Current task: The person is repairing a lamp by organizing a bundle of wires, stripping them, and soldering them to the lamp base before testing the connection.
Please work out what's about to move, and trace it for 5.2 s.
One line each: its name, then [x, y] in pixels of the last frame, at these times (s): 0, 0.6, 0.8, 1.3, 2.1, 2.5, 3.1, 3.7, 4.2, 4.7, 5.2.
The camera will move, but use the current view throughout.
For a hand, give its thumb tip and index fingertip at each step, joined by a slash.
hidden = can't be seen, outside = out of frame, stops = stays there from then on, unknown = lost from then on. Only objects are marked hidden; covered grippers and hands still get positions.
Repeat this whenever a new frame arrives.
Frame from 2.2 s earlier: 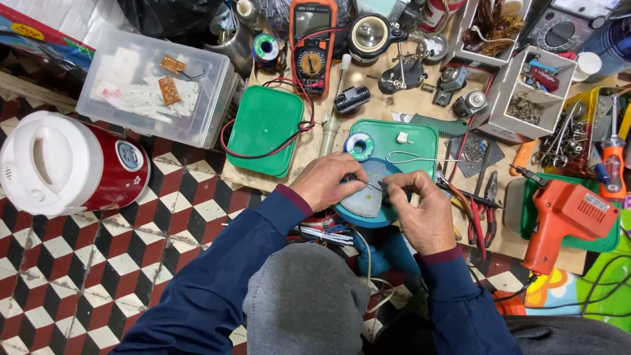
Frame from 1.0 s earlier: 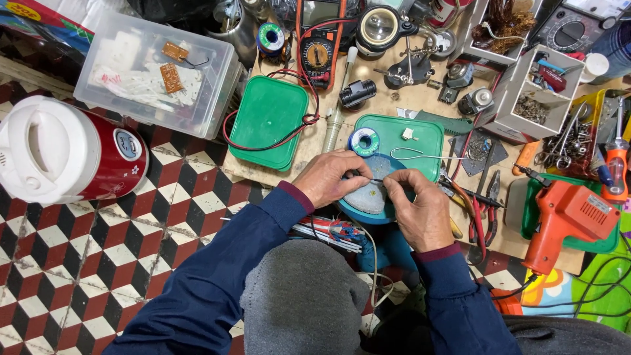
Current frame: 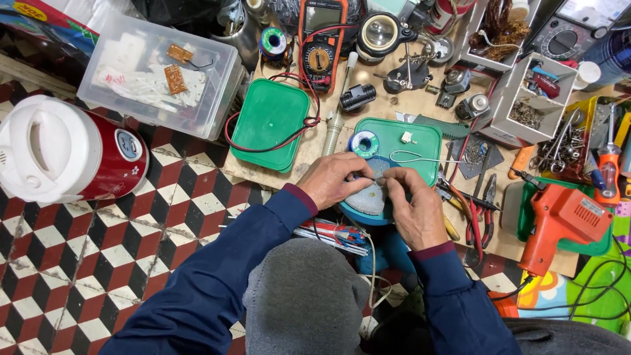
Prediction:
orange soldering gun: [563, 216] [563, 216] [563, 216] [563, 216] [563, 216] [563, 216] [579, 222] outside [565, 187] [618, 141] [612, 140]
right hand: [391, 182]/[384, 177] [381, 183]/[381, 182] [384, 183]/[383, 183] [388, 183]/[385, 187] [385, 191]/[386, 185] [427, 200]/[431, 189] [554, 234]/[570, 253] [595, 251]/[581, 255] [514, 190]/[505, 213] [561, 145]/[547, 165] [557, 144]/[544, 163]

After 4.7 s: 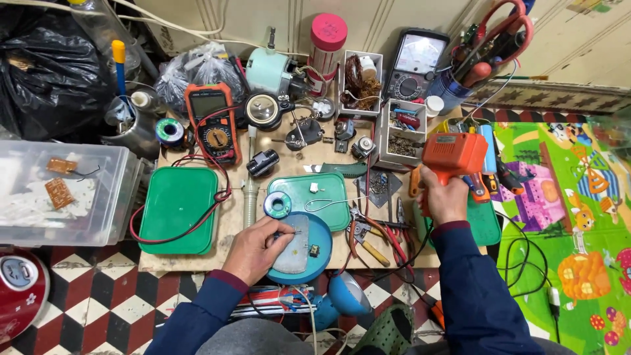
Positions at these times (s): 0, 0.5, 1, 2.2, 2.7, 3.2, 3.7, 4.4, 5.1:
orange soldering gun: [453, 157] [451, 157] [452, 159] [458, 177] [377, 256] [362, 258] stops
right hand: [425, 167]/[423, 184] [424, 167]/[422, 183] [424, 167]/[422, 184] [433, 186]/[433, 183] [364, 281]/[372, 259] [354, 283]/[362, 269] stops

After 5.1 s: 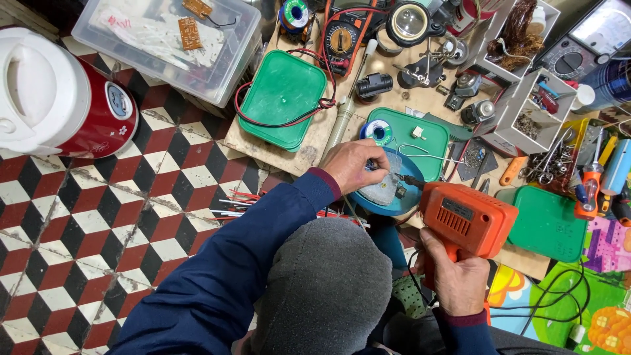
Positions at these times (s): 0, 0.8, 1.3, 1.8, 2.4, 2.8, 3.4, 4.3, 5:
orange soldering gun: [463, 220] [458, 219] [461, 220] [467, 219] [462, 219] [461, 220] [469, 219] [468, 219] [584, 238]
right hand: [429, 238]/[436, 229] [425, 240]/[431, 230] [428, 239]/[434, 228] [435, 237]/[437, 228] [431, 237]/[432, 234] [430, 238]/[431, 232] [437, 235]/[438, 229] [437, 235]/[437, 230] [570, 240]/[544, 230]

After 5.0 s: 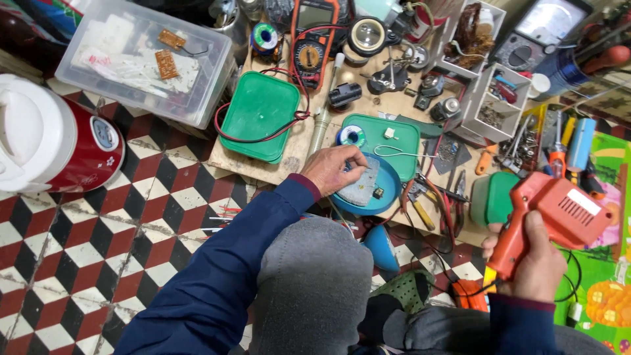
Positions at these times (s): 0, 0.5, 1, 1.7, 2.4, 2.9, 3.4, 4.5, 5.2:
orange soldering gun: [552, 214] [532, 214] [521, 215] stops
right hand: [538, 216]/[516, 211] [525, 208]/[509, 220] [513, 251]/[534, 256] [385, 190]/[385, 180] [374, 180]/[380, 170] [372, 178]/[374, 174] [388, 176]/[386, 173] [368, 179]/[371, 176] [382, 176]/[382, 175]

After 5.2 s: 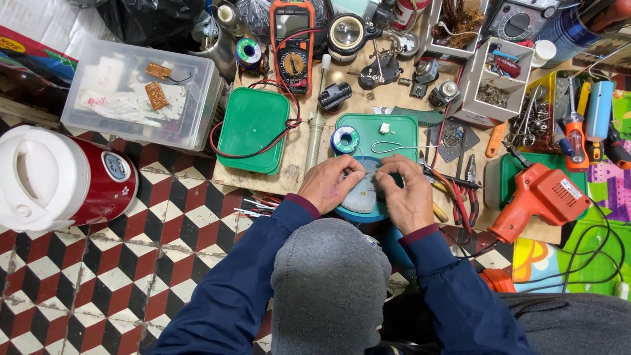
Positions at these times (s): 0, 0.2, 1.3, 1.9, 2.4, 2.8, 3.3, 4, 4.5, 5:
right hand: [380, 176]/[380, 175] [403, 169]/[403, 165] [379, 191]/[380, 189] stops

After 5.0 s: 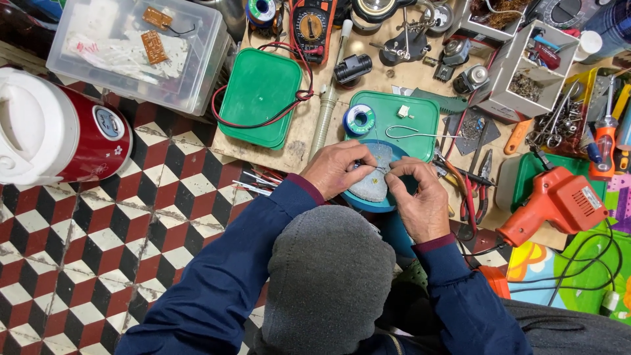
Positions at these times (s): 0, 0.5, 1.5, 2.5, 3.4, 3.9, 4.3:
orange soldering gun: [559, 201] [559, 201] [559, 201] [597, 198] [470, 213] stops
right hand: [389, 176]/[392, 175] [389, 176]/[394, 174] [414, 176]/[417, 169] [548, 207]/[545, 206] [434, 235]/[433, 235] stops

